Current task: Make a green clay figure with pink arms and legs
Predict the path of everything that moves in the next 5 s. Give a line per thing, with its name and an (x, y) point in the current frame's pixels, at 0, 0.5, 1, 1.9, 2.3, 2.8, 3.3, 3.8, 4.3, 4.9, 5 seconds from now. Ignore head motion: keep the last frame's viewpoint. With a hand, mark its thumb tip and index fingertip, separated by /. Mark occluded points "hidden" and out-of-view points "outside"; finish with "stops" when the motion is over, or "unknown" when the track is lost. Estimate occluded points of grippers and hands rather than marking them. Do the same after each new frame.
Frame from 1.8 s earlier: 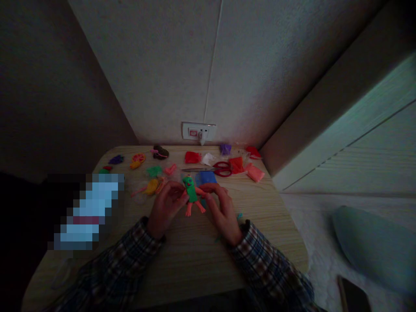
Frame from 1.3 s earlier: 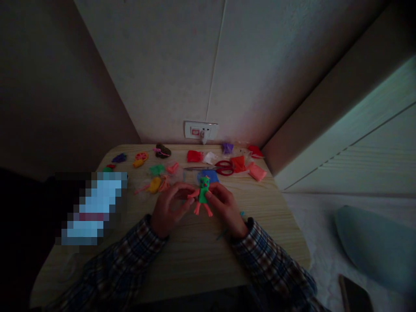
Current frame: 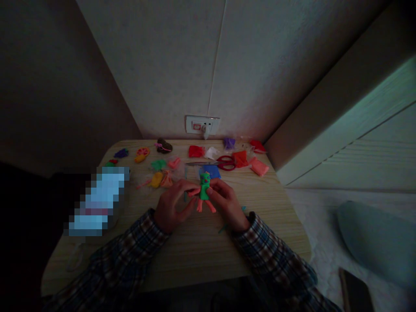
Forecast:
green clay figure with pink limbs: (205, 191) (205, 192) (206, 191) (210, 188) (211, 188) (204, 192) (193, 184) stops
left hand: (196, 197)/(200, 191) (193, 199)/(201, 192) (193, 198)/(198, 190) (192, 197)/(195, 189) (193, 198)/(194, 193) (200, 196)/(197, 182) (189, 186)/(190, 179) (190, 187)/(192, 181) stops

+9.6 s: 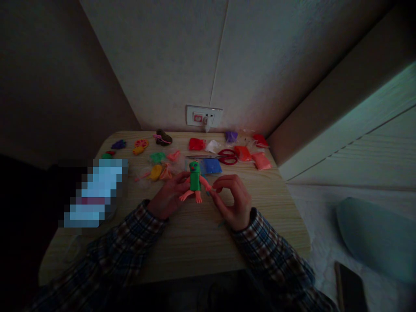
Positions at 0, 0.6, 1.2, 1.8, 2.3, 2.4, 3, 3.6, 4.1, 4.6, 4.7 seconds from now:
green clay figure with pink limbs: (196, 180) (195, 180) (195, 181) (197, 183) (197, 184) (196, 184) (204, 192) (201, 194) (196, 197) stops
left hand: (194, 184)/(196, 176) (193, 185)/(196, 176) (194, 185)/(199, 179) (194, 187)/(197, 179) (194, 188)/(197, 180) (194, 188)/(197, 180) (201, 196)/(202, 185) (196, 192)/(198, 175) (196, 194)/(199, 186) (196, 196)/(200, 185) (195, 198)/(200, 184)
right hand: (212, 191)/(212, 191) (211, 192)/(214, 196) (212, 192)/(215, 198) (211, 192)/(216, 198) (210, 193)/(216, 198) (211, 194)/(216, 196) (207, 189)/(206, 190) (203, 192)/(204, 195) (198, 200)/(199, 197) stops

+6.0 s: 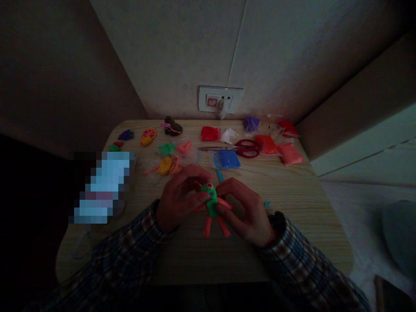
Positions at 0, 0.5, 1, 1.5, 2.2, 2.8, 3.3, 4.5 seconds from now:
green clay figure with pink limbs: (212, 205) (214, 201) (217, 186) (213, 194) (210, 210) stops
left hand: (210, 195)/(214, 181) (201, 184)/(209, 169) (215, 189)/(210, 174) (211, 196)/(208, 182) (206, 207)/(201, 202) (200, 210)/(197, 202) (196, 217)/(193, 211) (204, 217)/(203, 215)
right hand: (216, 204)/(215, 204) (218, 197)/(215, 201) (218, 184)/(218, 189) (214, 194)/(221, 200) (213, 205)/(224, 215) (220, 196)/(227, 206) (224, 208)/(220, 208) (218, 219)/(211, 214)

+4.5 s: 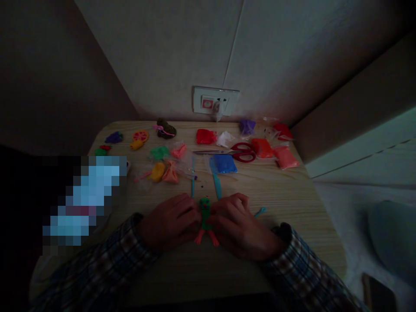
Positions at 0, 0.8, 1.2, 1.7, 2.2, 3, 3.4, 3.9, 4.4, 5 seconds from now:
small plastic bag of pink clay: (179, 153) (179, 153) (179, 153) (179, 153) (179, 153) (179, 153) (179, 153) (179, 153) (178, 153) (199, 158)
left hand: (200, 228)/(199, 225) (172, 189)/(173, 187) (175, 181)/(173, 165) (175, 176)/(174, 159) (165, 164)/(163, 154) (167, 168)/(167, 157) (163, 164)/(164, 153) (154, 160)/(151, 141) (171, 151)/(174, 145) (188, 170)/(197, 169)
right hand: (215, 229)/(207, 225) (233, 202)/(220, 204) (236, 192)/(225, 187) (233, 183)/(223, 170) (231, 185)/(220, 178) (232, 185)/(223, 181) (232, 184)/(222, 181) (233, 184)/(225, 183) (233, 183)/(226, 181) (236, 186)/(230, 172)

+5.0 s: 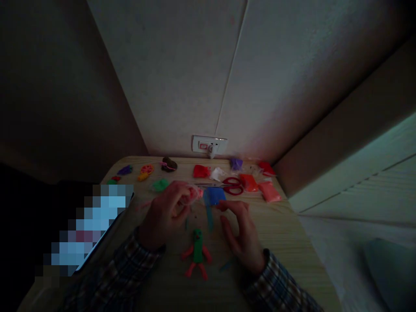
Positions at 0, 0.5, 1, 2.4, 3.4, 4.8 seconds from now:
small plastic bag of pink clay: (195, 192) (209, 211) (209, 213) (210, 222) (213, 230) (212, 236)
left hand: (186, 203)/(193, 202) (206, 214)/(205, 216) (205, 207)/(208, 212) (212, 228)/(212, 214) (214, 244)/(208, 225) (215, 241)/(198, 233)
right hand: (225, 218)/(219, 205) (216, 219)/(215, 201) (214, 216)/(212, 211) (207, 231)/(212, 214) (212, 241)/(217, 222) (219, 251)/(216, 232)

